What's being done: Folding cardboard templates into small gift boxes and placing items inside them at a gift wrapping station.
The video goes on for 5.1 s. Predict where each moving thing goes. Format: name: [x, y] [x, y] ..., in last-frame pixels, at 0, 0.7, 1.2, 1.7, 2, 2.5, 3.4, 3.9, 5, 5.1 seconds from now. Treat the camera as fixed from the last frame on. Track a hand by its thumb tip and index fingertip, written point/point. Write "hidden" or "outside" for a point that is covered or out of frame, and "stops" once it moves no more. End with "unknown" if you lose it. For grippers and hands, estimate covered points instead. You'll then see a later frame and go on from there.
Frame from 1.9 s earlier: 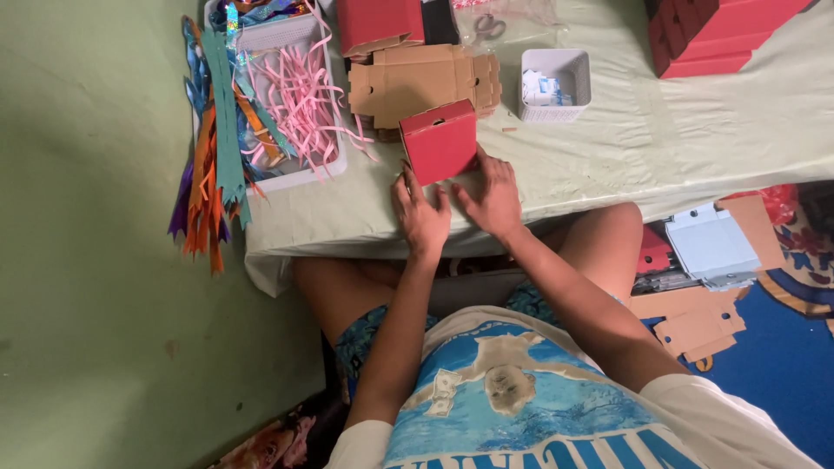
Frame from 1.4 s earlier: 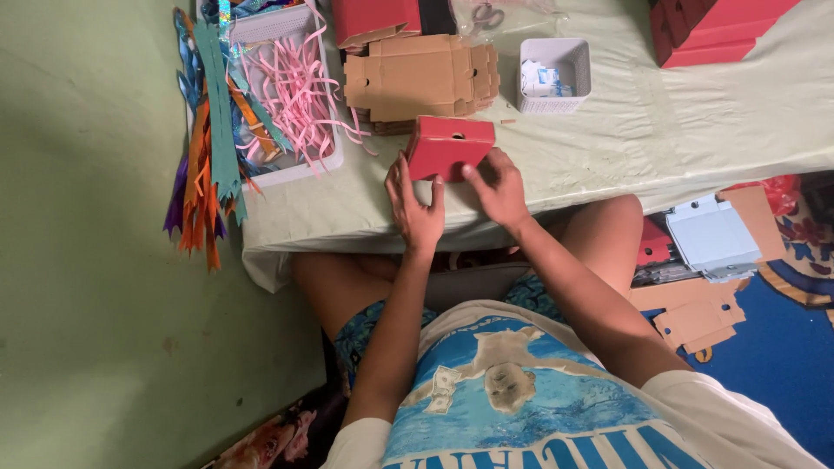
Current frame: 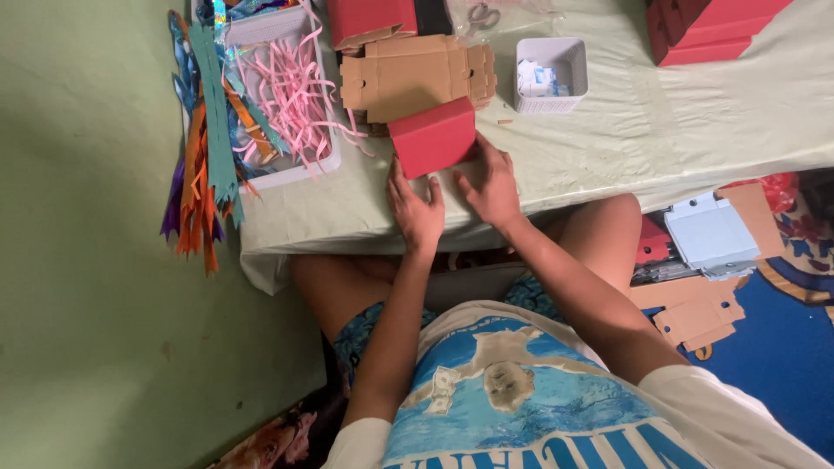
left hand: [434, 183]/[396, 160] [434, 184]/[398, 153] [417, 180]/[364, 173] [424, 180]/[381, 165] [430, 181]/[410, 166] [433, 182]/[400, 156] [425, 179]/[407, 167] [439, 182]/[399, 163] [422, 186]/[386, 168] [428, 186]/[383, 170]
right hand: [454, 176]/[473, 131] [456, 172]/[489, 121] [462, 168]/[471, 136] [441, 191]/[453, 168] [448, 183]/[476, 130] [446, 182]/[467, 141] [469, 160]/[489, 127] [453, 178]/[485, 135] [468, 164]/[495, 126] [464, 167]/[487, 136]

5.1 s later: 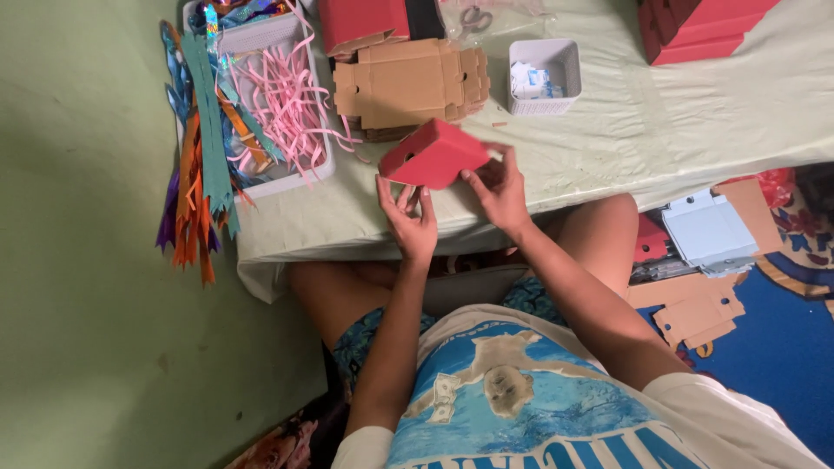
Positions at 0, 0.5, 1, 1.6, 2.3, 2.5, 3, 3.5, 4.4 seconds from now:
small red gift box: [434, 155] [455, 164] [441, 143] [435, 150] [448, 145] [438, 150] [429, 143] [431, 145] [448, 158]
left hand: [424, 191]/[379, 177] [437, 193]/[415, 175] [438, 184]/[407, 161] [425, 182]/[400, 163] [422, 182]/[403, 161] [417, 187]/[389, 166] [422, 181]/[389, 161] [414, 179]/[385, 162] [427, 177]/[406, 157]
right hand: [459, 172]/[482, 140] [458, 179]/[481, 150] [449, 179]/[475, 134] [450, 176]/[470, 152] [462, 166]/[491, 147] [457, 172]/[479, 142] [449, 179]/[469, 141] [453, 174]/[484, 137] [455, 167]/[492, 119]

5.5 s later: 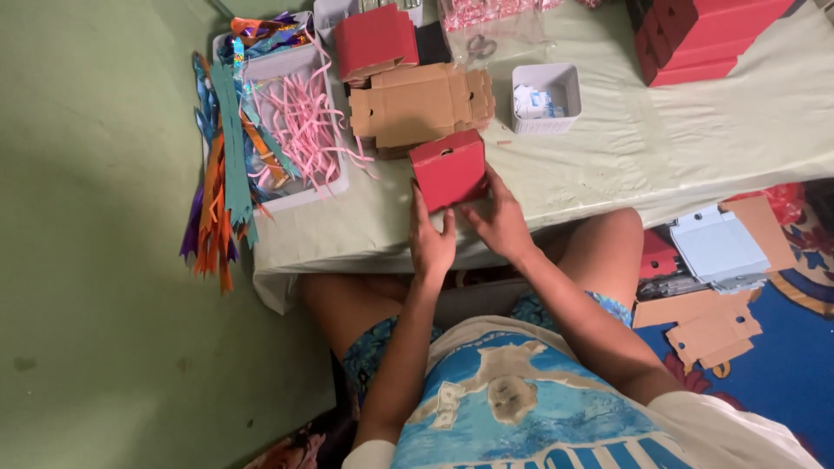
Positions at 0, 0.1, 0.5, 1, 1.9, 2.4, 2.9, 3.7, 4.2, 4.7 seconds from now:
small red gift box: [448, 169] [449, 172] [465, 188] [440, 181] [454, 173] [446, 165] [449, 164] [451, 178] [458, 182] [455, 175]
left hand: [447, 211]/[414, 185] [445, 209]/[412, 183] [442, 213]/[417, 190] [423, 210]/[392, 198] [430, 199]/[397, 173] [425, 186]/[395, 165] [441, 196]/[405, 160] [435, 195]/[417, 193] [452, 214]/[414, 183] [457, 212]/[404, 182]
right hand: [462, 209]/[483, 163] [460, 208]/[482, 166] [476, 202]/[509, 154] [475, 192]/[486, 173] [482, 181]/[494, 150] [471, 185]/[478, 154] [472, 187]/[479, 159] [466, 187]/[490, 149] [464, 226]/[501, 156] [471, 218]/[501, 177]

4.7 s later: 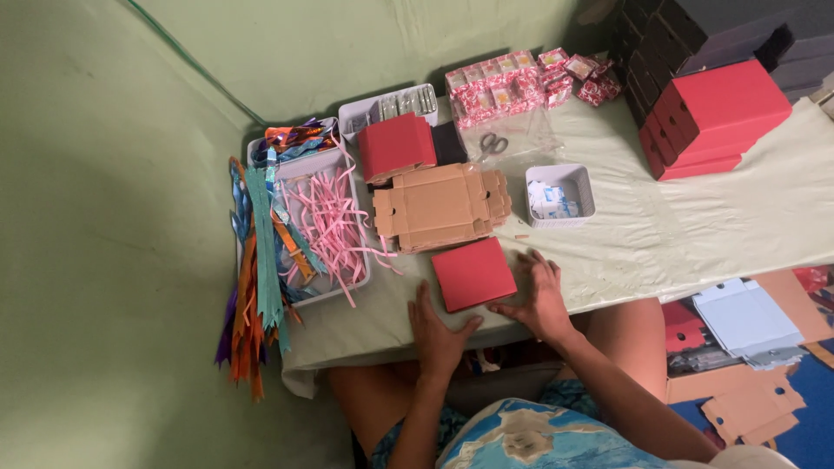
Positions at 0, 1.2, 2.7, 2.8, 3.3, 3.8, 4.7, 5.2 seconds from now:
small red gift box: [473, 274] [477, 268] [655, 211] [673, 207] [621, 246] [628, 277] [747, 105] [749, 103]
left hand: [477, 311]/[424, 280] [477, 304]/[443, 280] [476, 290]/[467, 279] [475, 290]/[467, 280] [536, 280]/[510, 248] [591, 276]/[561, 250] [504, 277]/[495, 267] [503, 277]/[495, 269]
right hand: [490, 311]/[517, 272] [484, 303]/[512, 255] [691, 225]/[705, 219] [714, 222]/[729, 209] [637, 279]/[635, 245] [655, 267]/[687, 241] [808, 114]/[809, 120] [701, 152]/[760, 129]

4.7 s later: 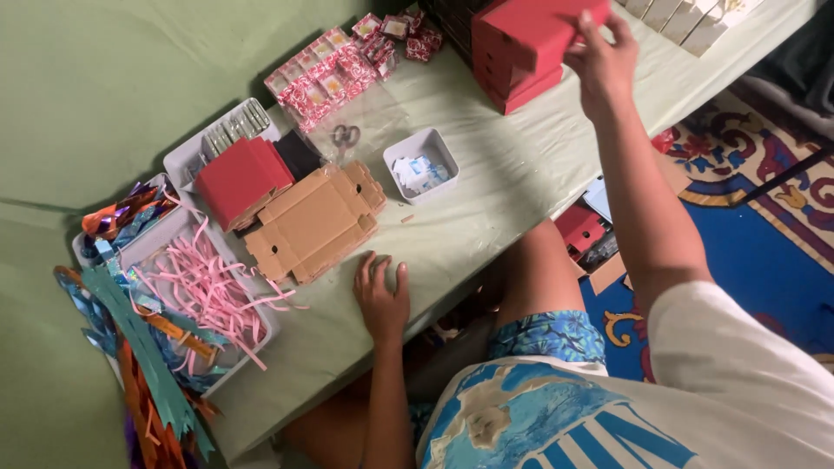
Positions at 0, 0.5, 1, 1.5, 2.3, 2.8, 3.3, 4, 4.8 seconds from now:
small red gift box: [537, 22] [534, 22] [532, 7] [530, 5] [521, 15] [521, 15] [521, 15] hidden hidden
brown and red cardboard box template: [314, 224] [314, 224] [314, 224] [314, 224] [314, 224] [314, 224] [314, 224] [308, 223] [308, 267]
left hand: [401, 267]/[391, 259] [400, 268]/[392, 262] [400, 268]/[393, 261] [406, 269]/[395, 261] [406, 268]/[392, 263] [402, 269]/[388, 262] [363, 289]/[352, 283] [337, 286]/[321, 275] [347, 284]/[341, 290]
right hand: [583, 16]/[590, 18] [516, 81]/[552, 44] [510, 59]/[513, 27] [509, 47]/[512, 18] [500, 139]/[532, 100] [481, 190]/[488, 169] [408, 269]/[400, 249] [321, 249]/[327, 244] [328, 275]/[337, 273]

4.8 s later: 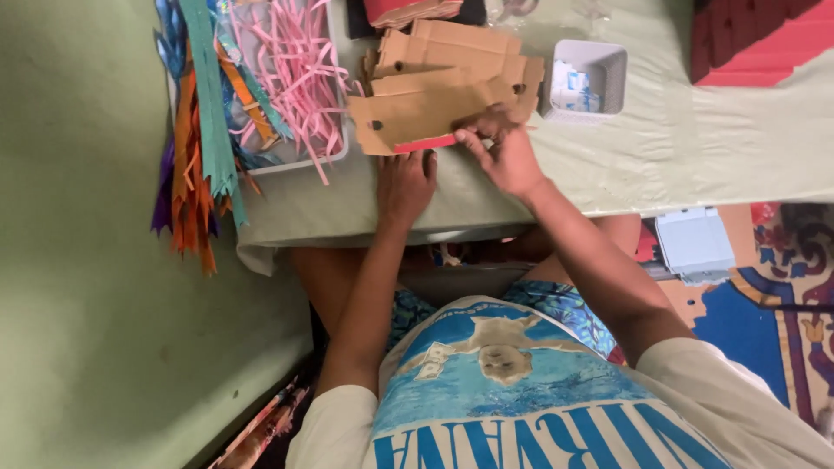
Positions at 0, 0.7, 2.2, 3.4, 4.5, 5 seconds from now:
brown and red cardboard box template: [430, 109] [482, 154] [474, 154] [469, 197] [477, 210] [472, 203]
left hand: [437, 154]/[425, 156] [442, 165]/[430, 146] [421, 183]/[410, 197] [457, 208]/[421, 174] [455, 226]/[426, 181] [465, 232]/[425, 188]
right hand: [452, 129]/[457, 134] [573, 190]/[558, 198] [519, 176]/[543, 187] [485, 227]/[505, 179] [493, 238]/[522, 176] [478, 245]/[519, 180]

